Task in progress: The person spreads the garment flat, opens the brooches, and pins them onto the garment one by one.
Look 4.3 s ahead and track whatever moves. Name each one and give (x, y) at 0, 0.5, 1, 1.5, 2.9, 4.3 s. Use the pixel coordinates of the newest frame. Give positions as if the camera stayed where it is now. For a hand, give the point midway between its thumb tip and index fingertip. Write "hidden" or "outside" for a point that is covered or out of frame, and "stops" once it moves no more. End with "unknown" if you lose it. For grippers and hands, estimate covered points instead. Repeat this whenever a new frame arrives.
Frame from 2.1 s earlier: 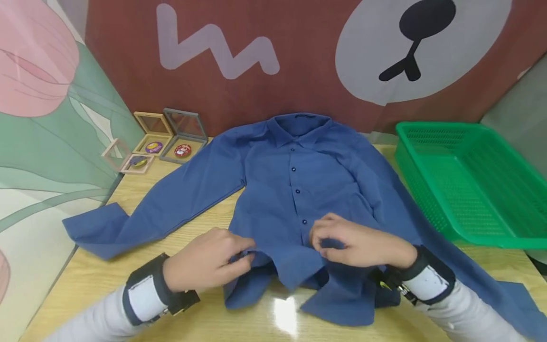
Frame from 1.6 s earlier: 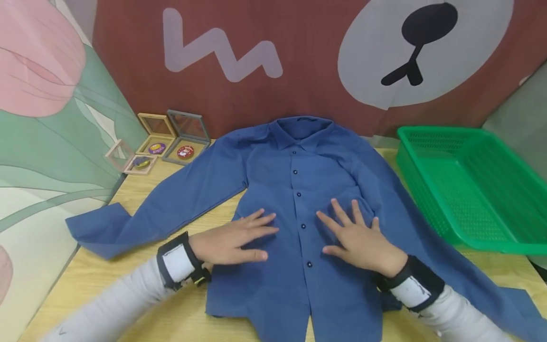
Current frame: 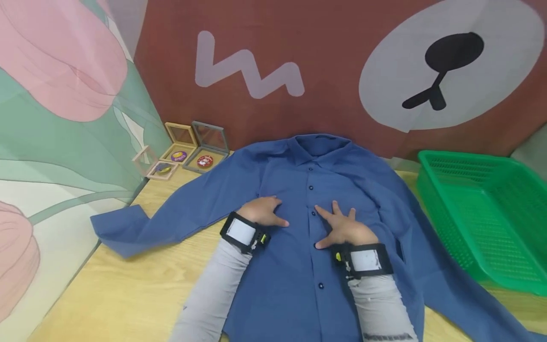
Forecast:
left hand: (287, 213) (284, 214) (284, 207) (263, 186) (215, 158) (215, 158)

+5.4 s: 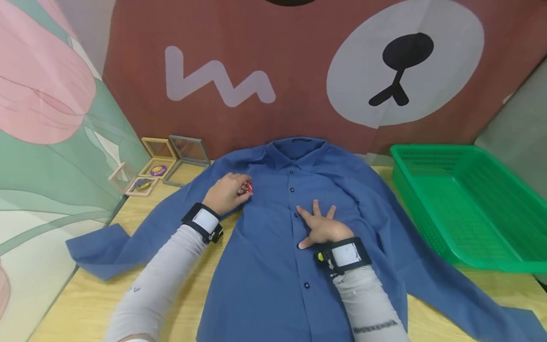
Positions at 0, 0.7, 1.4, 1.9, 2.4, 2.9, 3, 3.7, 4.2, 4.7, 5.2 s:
round red brooch: (246, 188) (272, 193) (291, 199) (310, 205) (304, 209) (319, 211) (324, 210) (314, 215) (315, 211) stops
left hand: (255, 187) (282, 192) (303, 196) (322, 202) (321, 206) (325, 216) (326, 225) (323, 229) (316, 229) (315, 226) (310, 225)
right hand: (301, 226) (300, 224) (300, 224) (320, 203) (326, 202) (336, 208) (340, 208) (329, 213) (325, 205) (334, 201) (325, 204)

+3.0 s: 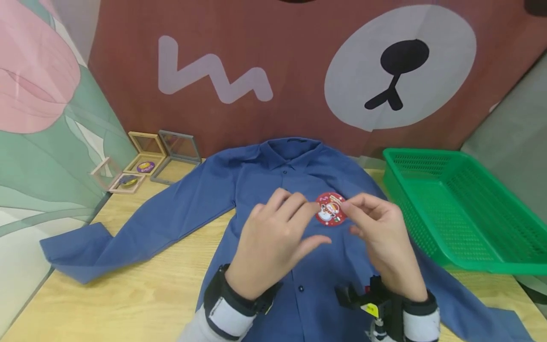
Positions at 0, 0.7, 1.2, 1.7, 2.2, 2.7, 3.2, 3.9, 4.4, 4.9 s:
round red brooch: (331, 209) (320, 215) (321, 211) (321, 206) (323, 210) (324, 213) (321, 210) (305, 207) (284, 185) (277, 160)
left hand: (328, 225) (325, 229) (318, 229) (317, 226) (313, 225) (313, 228) (307, 227) (312, 209) (291, 188) (283, 161)
right hand: (342, 208) (332, 213) (327, 204) (337, 200) (329, 203) (324, 208) (323, 206) (307, 202) (303, 172) (294, 155)

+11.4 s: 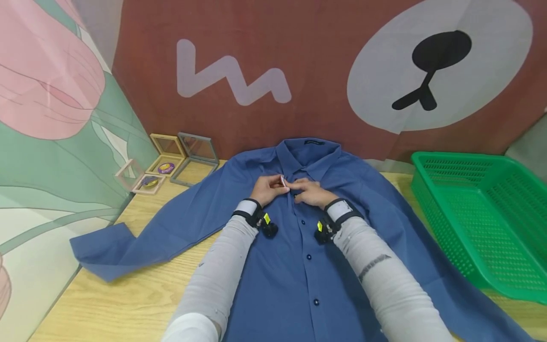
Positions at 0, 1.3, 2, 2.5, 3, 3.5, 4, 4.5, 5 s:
left hand: (289, 182) (292, 187) (278, 189) (273, 186) (272, 186) (273, 189) (266, 184) (245, 176) (213, 170)
right hand: (293, 191) (311, 195) (315, 197) (324, 199) (335, 237) unknown

